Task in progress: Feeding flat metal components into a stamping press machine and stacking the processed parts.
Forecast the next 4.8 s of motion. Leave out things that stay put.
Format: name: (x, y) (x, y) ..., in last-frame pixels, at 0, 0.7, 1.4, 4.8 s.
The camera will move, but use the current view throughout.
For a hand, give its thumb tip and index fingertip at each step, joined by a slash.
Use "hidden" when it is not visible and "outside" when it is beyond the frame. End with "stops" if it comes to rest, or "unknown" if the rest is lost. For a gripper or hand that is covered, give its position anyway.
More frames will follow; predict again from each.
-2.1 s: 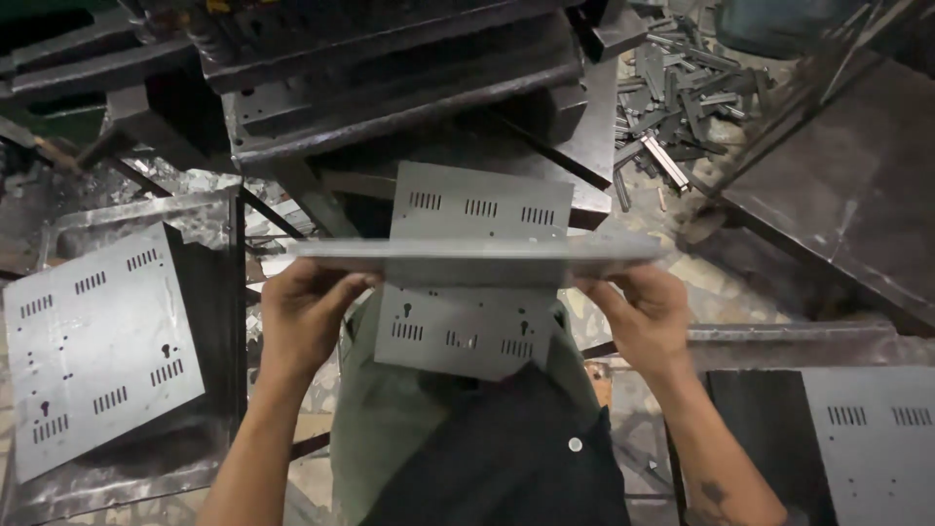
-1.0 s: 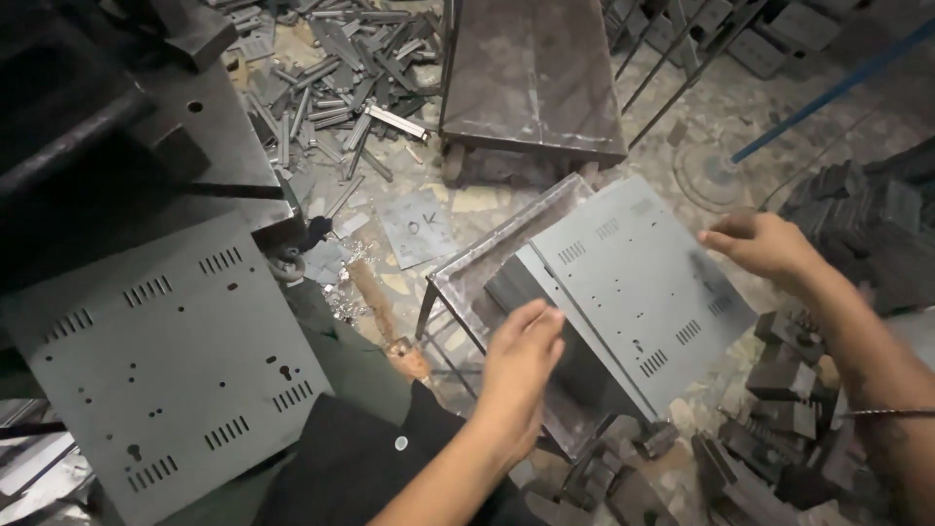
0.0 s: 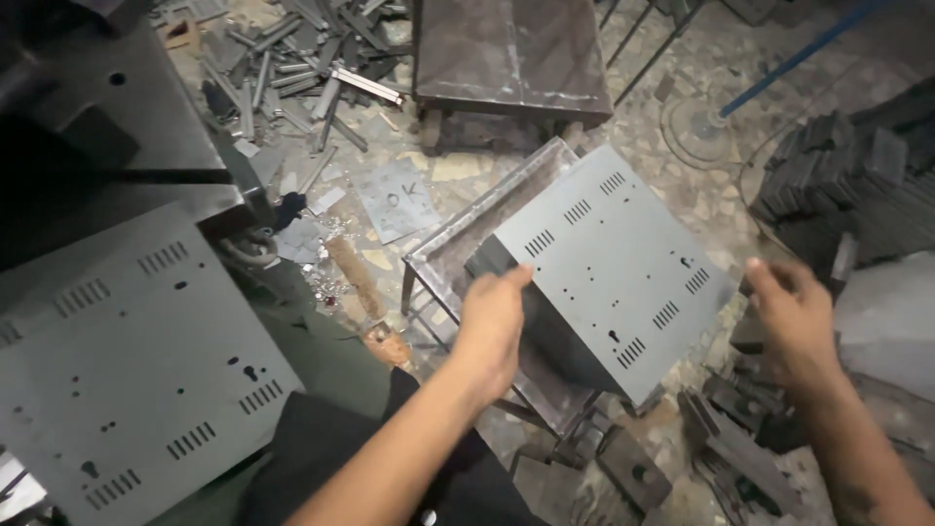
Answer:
left hand: (522, 271)/(529, 282) (679, 362)/(677, 358) (509, 222)/(512, 228) outside
right hand: (760, 270)/(760, 271) (713, 271)/(715, 258) (722, 306)/(676, 332) (399, 262)/(387, 270)

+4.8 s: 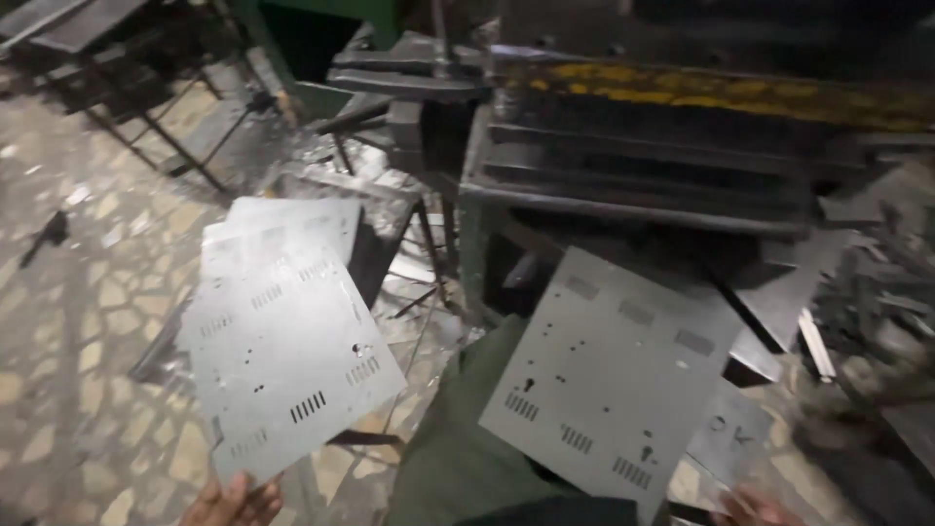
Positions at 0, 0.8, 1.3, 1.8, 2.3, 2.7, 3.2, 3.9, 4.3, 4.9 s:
grey vented metal plate: (289, 358) (673, 161) (691, 160) (635, 160) (627, 158) (625, 160) (626, 164) (626, 359) (616, 387) (597, 389)
left hand: (239, 482)/(245, 455) (581, 209)/(567, 216) (601, 195)/(596, 203) (541, 190)/(546, 196) (533, 186)/(545, 195) (532, 189)/(542, 196) (534, 185)/(544, 193) (501, 427)/(519, 409) (504, 384)/(489, 374) (515, 356)/(518, 371)
right hand: (751, 501)/(722, 483) (720, 222)/(717, 227) (738, 201)/(730, 203) (680, 200)/(673, 205) (668, 204)/(658, 209) (666, 204)/(661, 211) (669, 204)/(663, 208) (642, 474)/(617, 462) outside (660, 434)/(660, 418)

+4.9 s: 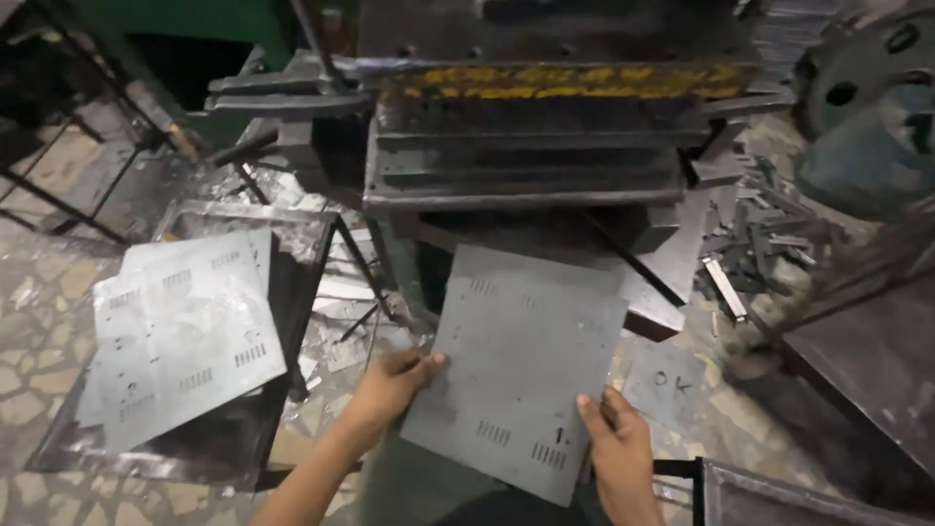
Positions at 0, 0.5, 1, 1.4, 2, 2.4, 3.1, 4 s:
grey vented metal plate: (519, 373) (522, 365) (509, 359) (522, 348) (514, 352) (517, 359) stops
grey vented metal plate: (187, 336) (187, 336) (187, 336) (141, 380) (171, 374) (220, 360) (541, 162) (509, 148)
left hand: (435, 357)/(442, 371) (444, 361)/(457, 302) (316, 300)/(300, 268) (156, 429)/(82, 435) (118, 469)/(139, 464) (148, 482)/(155, 462) (453, 215)/(456, 213) (417, 193)/(424, 194)
right hand: (583, 403)/(582, 388) (589, 395)/(593, 354) (603, 380)/(598, 365) (598, 386)/(598, 384) (601, 388)/(592, 362) (618, 396)/(614, 379) (582, 204)/(574, 214) (538, 181)/(543, 183)

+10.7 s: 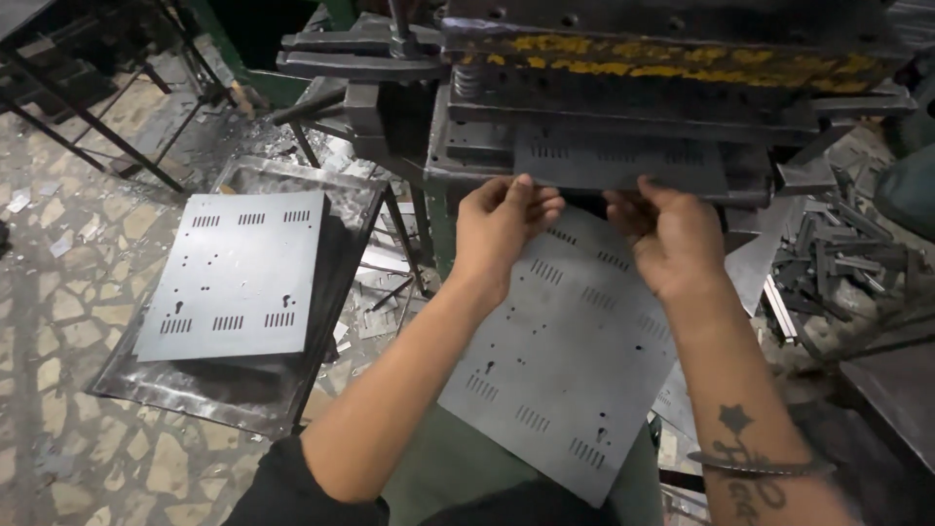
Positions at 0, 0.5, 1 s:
grey vented metal plate: (619, 143) (593, 142) (575, 145)
left hand: (522, 175)/(536, 182) (493, 174)/(503, 180) (475, 171)/(487, 177)
right hand: (649, 176)/(645, 185) (617, 174)/(617, 182) (600, 174)/(597, 183)

